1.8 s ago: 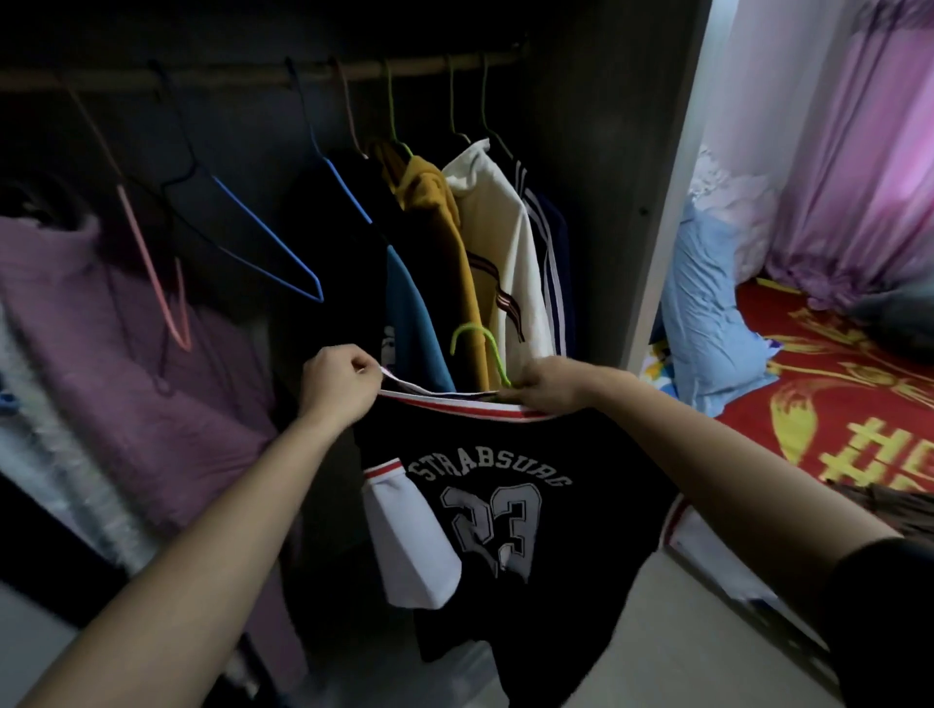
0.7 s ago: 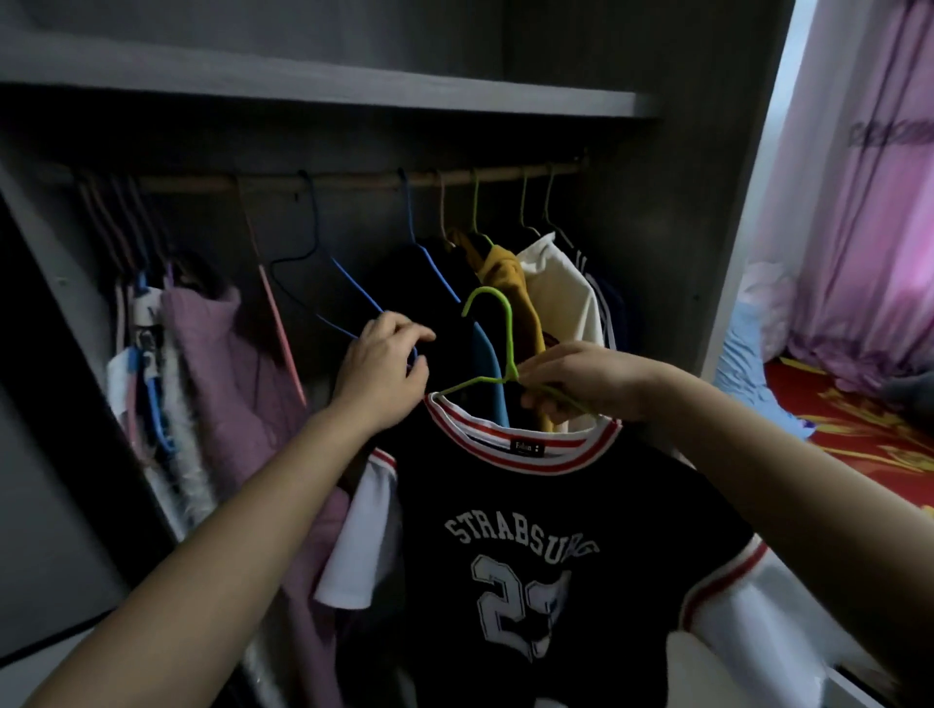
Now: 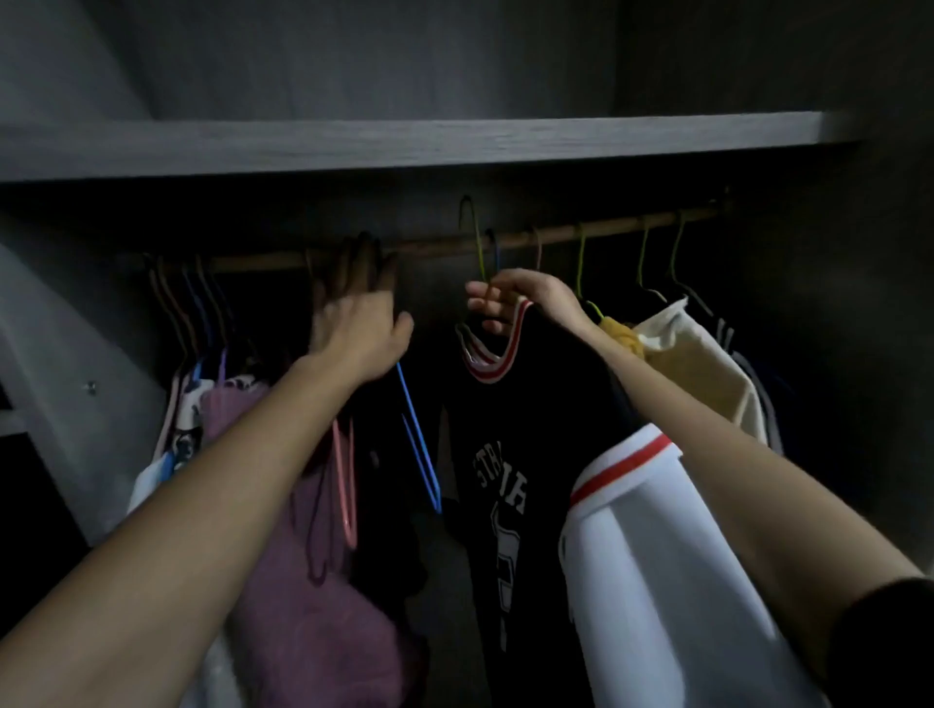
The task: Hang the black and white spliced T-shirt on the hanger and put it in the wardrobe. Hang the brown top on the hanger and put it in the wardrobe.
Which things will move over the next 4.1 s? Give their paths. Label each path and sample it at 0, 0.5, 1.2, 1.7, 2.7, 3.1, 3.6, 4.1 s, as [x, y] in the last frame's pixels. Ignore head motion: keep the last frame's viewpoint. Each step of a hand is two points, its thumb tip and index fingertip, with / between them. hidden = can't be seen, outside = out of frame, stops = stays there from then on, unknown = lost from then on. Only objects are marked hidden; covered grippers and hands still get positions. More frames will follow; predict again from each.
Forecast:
black and white T-shirt: [533, 496] [471, 485] [547, 618] stops
green hanger: [483, 277] [454, 322] [453, 326] [453, 326] hidden hidden hidden hidden
blue hanger: [409, 401] [364, 421] [404, 349] [404, 349] hidden hidden hidden hidden
pink hanger: [344, 467] [324, 473] [323, 449] [323, 449] hidden hidden hidden hidden
left hand: [406, 315]/[389, 260] [402, 315]/[380, 242] [436, 473]/[431, 416] [557, 524]/[548, 446] outside outside outside outside
right hand: [495, 285]/[479, 287] [456, 346]/[448, 329] [549, 499]/[540, 478] [756, 584]/[735, 533] unknown

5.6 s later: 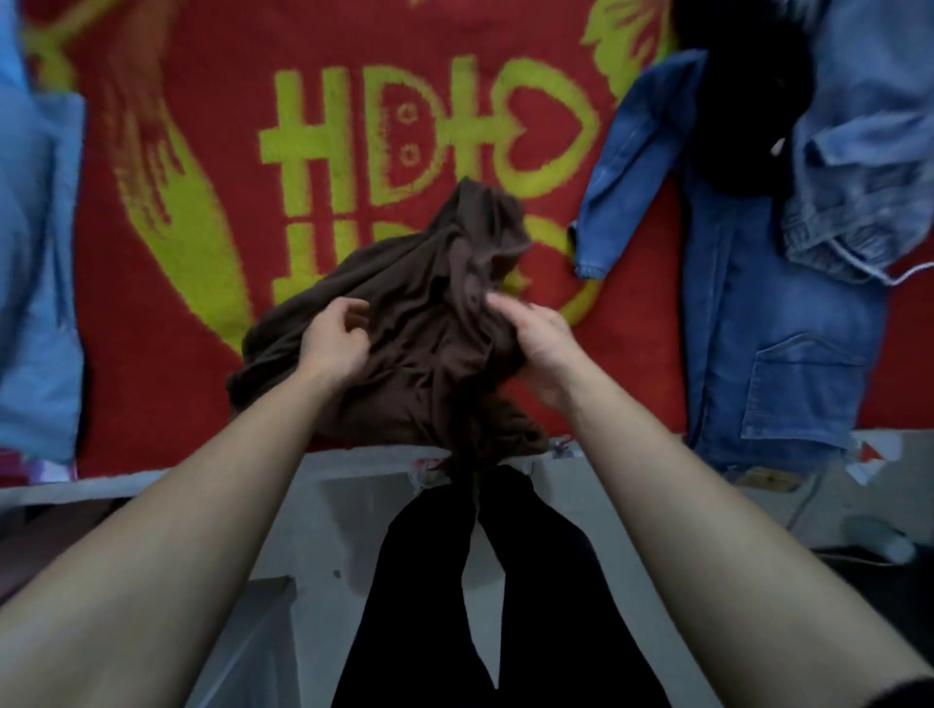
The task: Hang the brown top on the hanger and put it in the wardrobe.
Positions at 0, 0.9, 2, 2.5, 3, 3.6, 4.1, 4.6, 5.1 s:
brown top: [416, 328] [102, 14] hidden hidden hidden hidden hidden hidden hidden

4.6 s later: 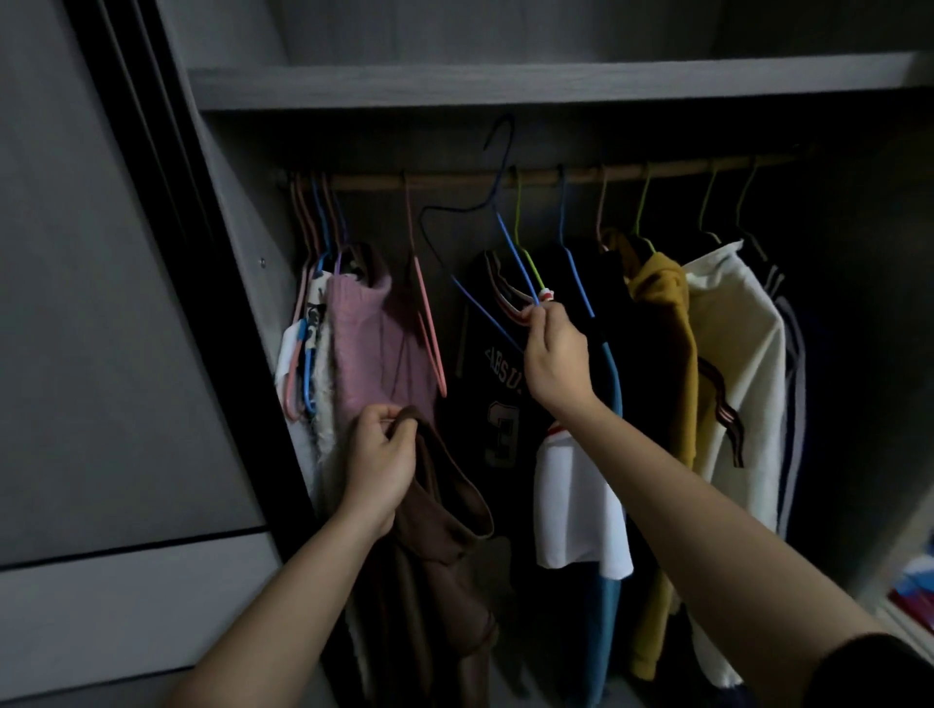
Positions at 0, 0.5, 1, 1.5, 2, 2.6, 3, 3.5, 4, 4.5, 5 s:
brown top: [435, 569] [565, 581] [633, 630] [542, 622] [592, 589] [661, 632] [612, 610] [588, 583] [576, 596] [597, 577] [646, 593]
blue hanger: [489, 241] [600, 361] [718, 437] [758, 563] [668, 481] [675, 454] [707, 443] [670, 389] [615, 381] [554, 383] [675, 424]
left hand: [405, 415]/[408, 412] [533, 418]/[556, 416] [595, 463]/[601, 463] [526, 448]/[524, 446] [573, 434]/[576, 423] [592, 416]/[589, 363] [622, 406]/[589, 417] [589, 387]/[570, 404] [544, 378]/[538, 408] [479, 385]/[476, 427] [582, 408]/[555, 428]
right hand: [539, 307]/[524, 317] [676, 484]/[688, 523] [744, 427]/[701, 440] [750, 525]/[747, 563] [678, 455]/[649, 479] [677, 435]/[653, 476] [700, 441]/[718, 411] [616, 524]/[604, 502] [631, 599]/[646, 575] [730, 517]/[742, 513] [700, 451]/[690, 409]

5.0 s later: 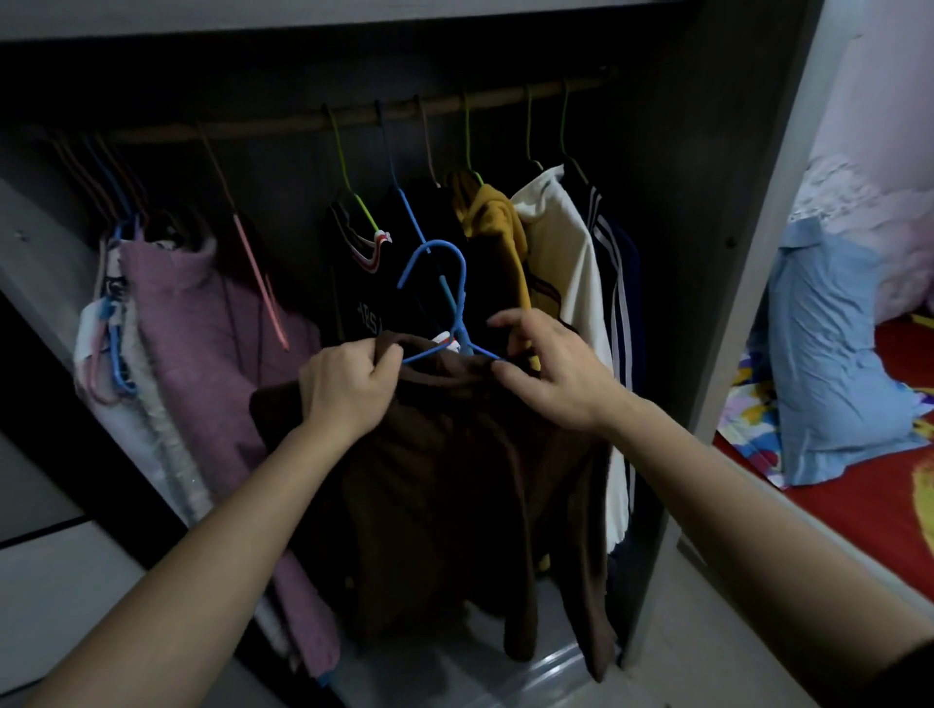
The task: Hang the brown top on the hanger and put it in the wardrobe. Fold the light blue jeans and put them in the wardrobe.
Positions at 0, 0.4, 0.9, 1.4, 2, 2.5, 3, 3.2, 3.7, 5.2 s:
brown top: [445, 489] [479, 488] [491, 468] [459, 466] [370, 384] [316, 299] [294, 362] [294, 362] [294, 362] hidden
blue hanger: [458, 339] [494, 339] [471, 280] [408, 289] [284, 200] [264, 141] [228, 185] [228, 185] hidden hidden
pink hanger: [260, 277] [260, 277] [260, 277] [260, 277] [181, 217] [234, 304] [239, 300] [204, 234] hidden hidden
left hand: [393, 340]/[384, 365] [367, 325]/[362, 369] [391, 343]/[399, 341] [368, 329]/[374, 324] [265, 207]/[274, 183] [217, 204]/[197, 124] [213, 180]/[201, 141] [285, 250]/[283, 214] [584, 432]/[568, 372] outside
right hand: [497, 361]/[491, 325] [492, 327]/[505, 343] [474, 252]/[481, 270] [465, 290]/[473, 322] [379, 218]/[369, 222] [300, 176]/[293, 192] [324, 207]/[324, 199] [417, 277]/[419, 263] [714, 492]/[743, 440] unknown

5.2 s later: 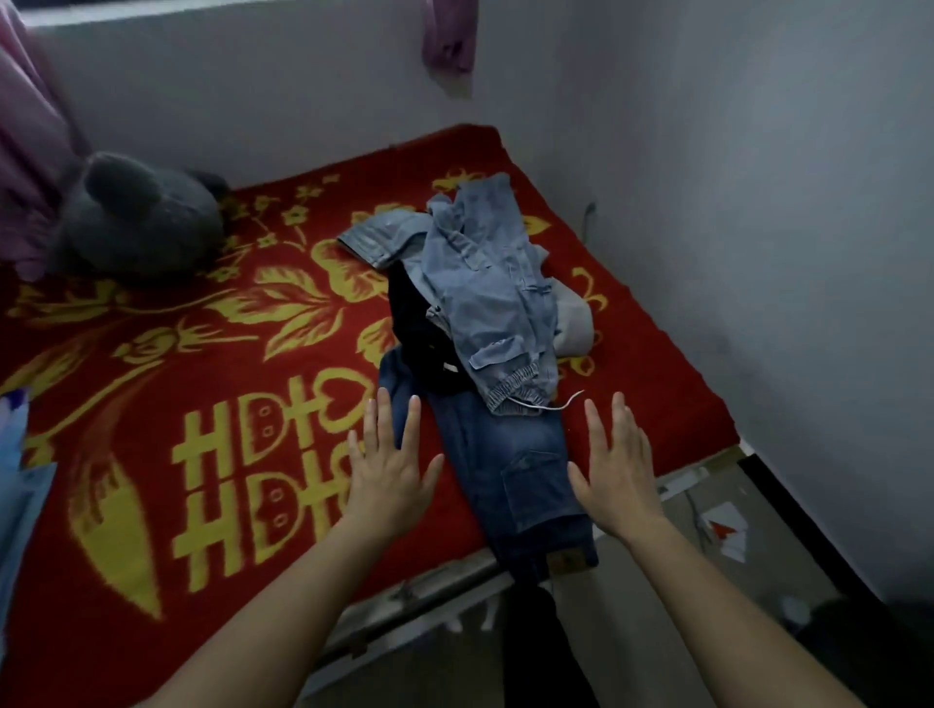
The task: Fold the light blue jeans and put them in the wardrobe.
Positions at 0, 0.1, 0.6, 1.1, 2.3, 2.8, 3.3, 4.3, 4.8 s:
light blue jeans: [493, 292] [493, 292] [493, 292] [503, 326] [472, 231] [316, 103] [33, 154] [87, 458] [19, 329]
left hand: [440, 454]/[409, 397] [456, 431]/[426, 381] [525, 404]/[512, 375] [446, 399]/[433, 396] [351, 257]/[355, 254] outside outside [43, 547]/[63, 531] outside
right hand: [572, 465]/[596, 400] [568, 447]/[589, 389] [548, 413]/[562, 388] [515, 407]/[537, 372] [549, 201]/[540, 207] outside outside [186, 529]/[259, 484] [86, 154]/[69, 136]

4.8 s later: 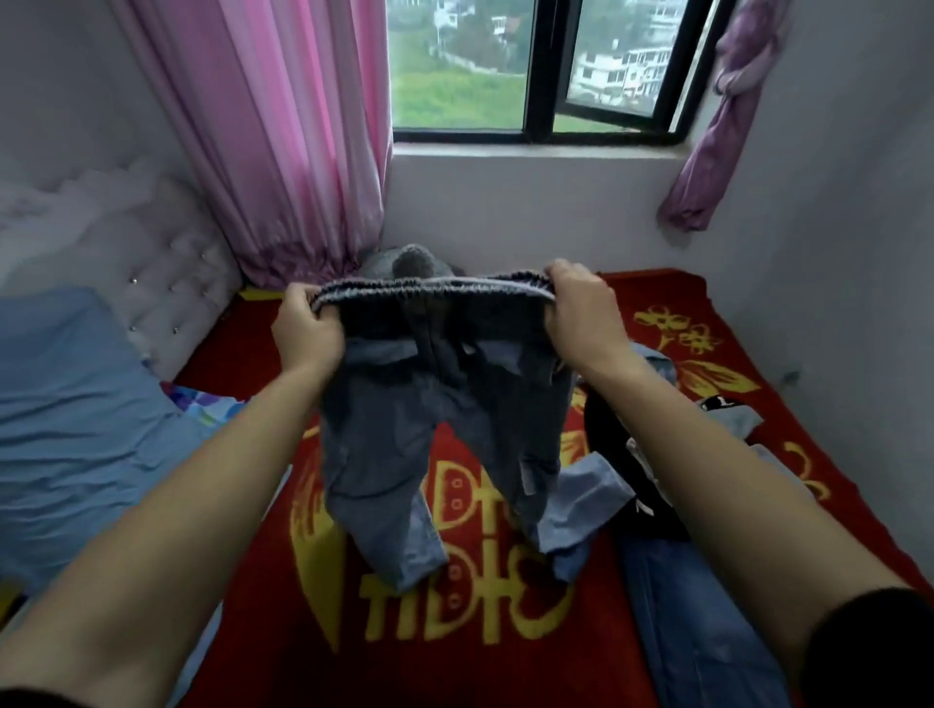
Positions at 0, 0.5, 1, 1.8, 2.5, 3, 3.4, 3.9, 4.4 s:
light blue jeans: [438, 394] [482, 230] [481, 271] [432, 230] [456, 570] [455, 603] [453, 622] [451, 630] [450, 642]
left hand: [323, 308]/[324, 300] outside [330, 13]/[327, 1] [318, 206]/[329, 166] outside outside outside outside outside
right hand: [562, 299]/[551, 284] outside [611, 20]/outside [567, 193]/[546, 144] outside/[540, 704] outside outside outside [568, 649]/[571, 652]

